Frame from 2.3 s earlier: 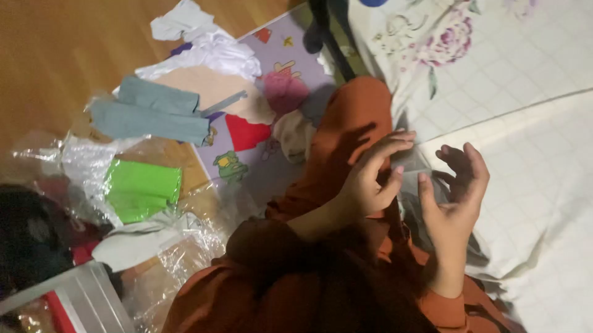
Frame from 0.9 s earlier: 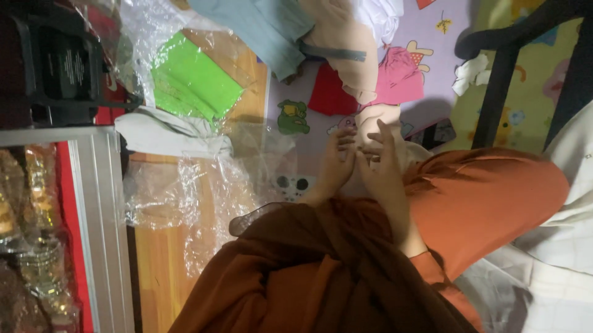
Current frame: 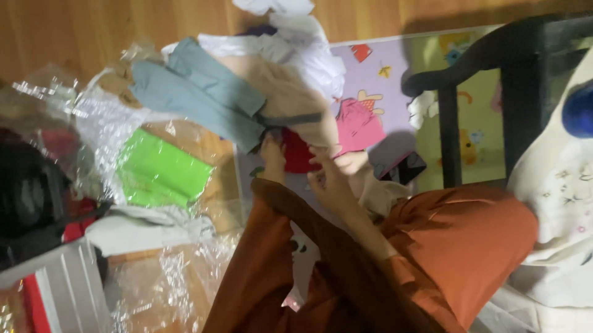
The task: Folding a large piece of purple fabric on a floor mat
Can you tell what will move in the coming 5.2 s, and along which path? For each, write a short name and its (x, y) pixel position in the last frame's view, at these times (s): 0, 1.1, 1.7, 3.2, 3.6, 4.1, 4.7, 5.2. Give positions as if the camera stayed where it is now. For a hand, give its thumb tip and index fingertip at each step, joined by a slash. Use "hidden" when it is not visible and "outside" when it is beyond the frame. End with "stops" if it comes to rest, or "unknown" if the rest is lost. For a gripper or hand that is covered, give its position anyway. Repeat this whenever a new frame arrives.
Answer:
large purple fabric: (259, 31) (263, 125) (276, 121) outside outside outside outside outside
left hand: (268, 135)/(269, 133) (260, 120)/(263, 116) (255, 144)/(255, 146) outside unknown
right hand: (309, 175)/(310, 157) (313, 177)/(313, 154) (302, 175)/(298, 156) outside outside outside outside outside

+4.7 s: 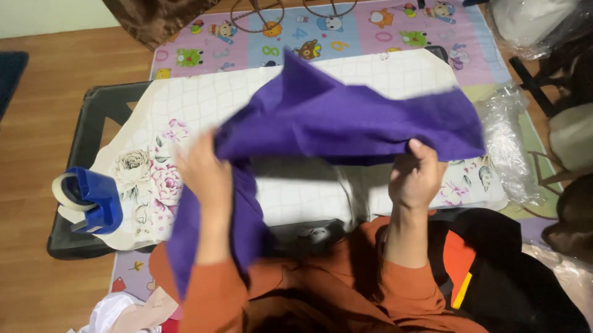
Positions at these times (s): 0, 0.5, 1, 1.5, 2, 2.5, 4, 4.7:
large purple fabric: (310, 125) (306, 161) (289, 162) (293, 124) (291, 110) (278, 132) (291, 123) (290, 130)
left hand: (216, 160)/(215, 131) (182, 193)/(174, 194) (309, 199)/(317, 206) (261, 101)/(258, 104) (226, 196)/(221, 191) (254, 199)/(246, 200) (372, 179)/(373, 163) (380, 163)/(377, 144)
right hand: (417, 143)/(420, 132) (389, 210)/(382, 221) (351, 199)/(351, 192) (405, 96)/(394, 92) (390, 170)/(394, 161) (391, 178)/(440, 181) (375, 170)/(373, 152) (375, 144)/(373, 128)

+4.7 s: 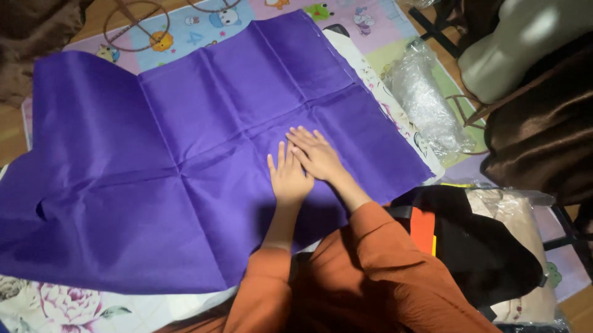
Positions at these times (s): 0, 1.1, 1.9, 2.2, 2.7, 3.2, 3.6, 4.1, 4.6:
large purple fabric: (199, 162) (197, 160) (202, 167) (203, 170) (206, 178) (199, 186) (194, 191) (199, 188) (193, 197)
left hand: (309, 166)/(299, 146) (295, 167)/(291, 150) (235, 187)/(219, 168) (175, 218)/(148, 210) (223, 211)/(208, 195) (244, 232)/(237, 213) (175, 293)/(129, 297) (111, 310)/(136, 274) outside
right hand: (297, 148)/(289, 131) (360, 155)/(363, 134) (260, 183)/(256, 161) (262, 184)/(258, 162) (274, 192)/(270, 170) (245, 231)/(241, 210) (254, 228)/(252, 203) (259, 227)/(255, 204) (264, 223)/(259, 202)

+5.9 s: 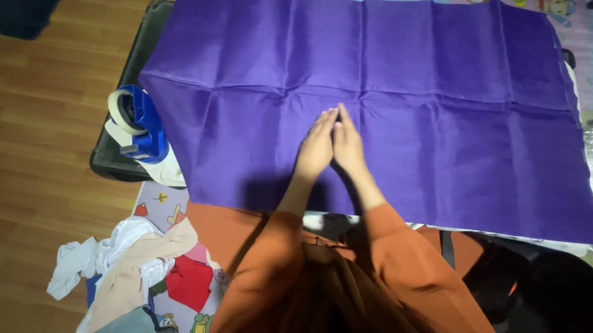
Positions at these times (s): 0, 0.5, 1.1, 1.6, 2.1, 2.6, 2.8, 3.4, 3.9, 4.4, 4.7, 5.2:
large purple fabric: (361, 106) (360, 103) (336, 96) (323, 91) (323, 102) (318, 102) (322, 106) (331, 107) (338, 111) (352, 117) (360, 114) (368, 120)
blue tape dispenser: (137, 125) (137, 125) (137, 125) (122, 124) (132, 130) (132, 130) (132, 130) (132, 130) (132, 130) (132, 130) (132, 130) hidden
left hand: (323, 136)/(330, 112) (272, 125)/(263, 106) (242, 123)/(232, 107) (141, 141)/(108, 149) (198, 135)/(196, 140) (155, 153)/(122, 158) (198, 132)/(196, 127) (190, 114)/(175, 98) (219, 155)/(207, 136) (411, 146)/(421, 124) (427, 176)/(434, 153) (475, 187)/(490, 165)
right hand: (342, 128)/(345, 108) (351, 129)/(360, 109) (289, 127)/(295, 104) (291, 127)/(299, 105) (240, 142)/(239, 115) (247, 144)/(244, 121) (247, 128)/(246, 108) (250, 130)/(252, 108) (262, 146)/(265, 121) (388, 162)/(403, 140) (461, 183)/(474, 162) (490, 175)/(504, 156)

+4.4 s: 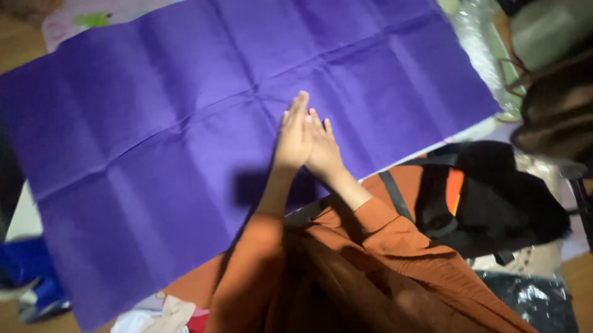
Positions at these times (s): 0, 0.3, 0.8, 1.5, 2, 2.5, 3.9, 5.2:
large purple fabric: (236, 125) (244, 116) (254, 118) (258, 122) (252, 117) (250, 119) (299, 93) (309, 84)
left hand: (303, 122)/(300, 97) (336, 138)/(331, 115) (380, 124)/(381, 99) (383, 122)/(371, 116) (376, 121)/(373, 90) (377, 127)/(375, 96) outside outside
right hand: (295, 146)/(298, 118) (367, 128)/(367, 104) (384, 110)/(386, 86) (402, 85)/(409, 60) (407, 94)/(413, 72) (409, 102)/(416, 81) (411, 84)/(421, 62) (371, 60)/(370, 39)

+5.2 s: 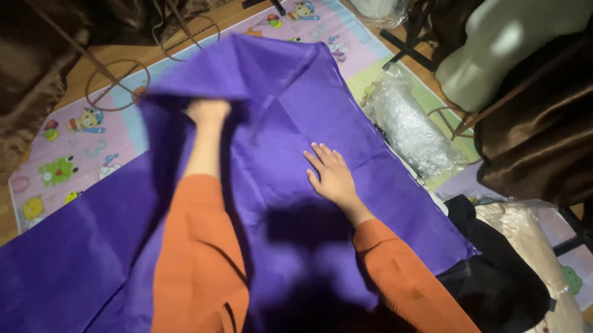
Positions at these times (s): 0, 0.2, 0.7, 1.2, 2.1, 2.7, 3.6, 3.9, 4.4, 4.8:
large purple fabric: (255, 203) (259, 193) (261, 209) (235, 231) (230, 239) (228, 247) (210, 277) (209, 278) (210, 287) (213, 278)
left hand: (225, 88)/(212, 88) (224, 58)/(188, 48) (267, 82)/(249, 66) (312, 174)/(302, 153) (305, 154)/(300, 136) (302, 151)/(293, 133) (223, 179)/(213, 163) (171, 213)/(157, 198) (210, 230)/(199, 212) (192, 241)/(174, 228)
right hand: (309, 173)/(304, 153) (310, 174)/(304, 154) (311, 182)/(306, 160) (353, 143)/(354, 124) (319, 129)/(316, 111) (302, 129)/(295, 113) (254, 173)/(250, 154) (271, 164)/(270, 146) (250, 216)/(241, 196) (252, 197)/(250, 177)

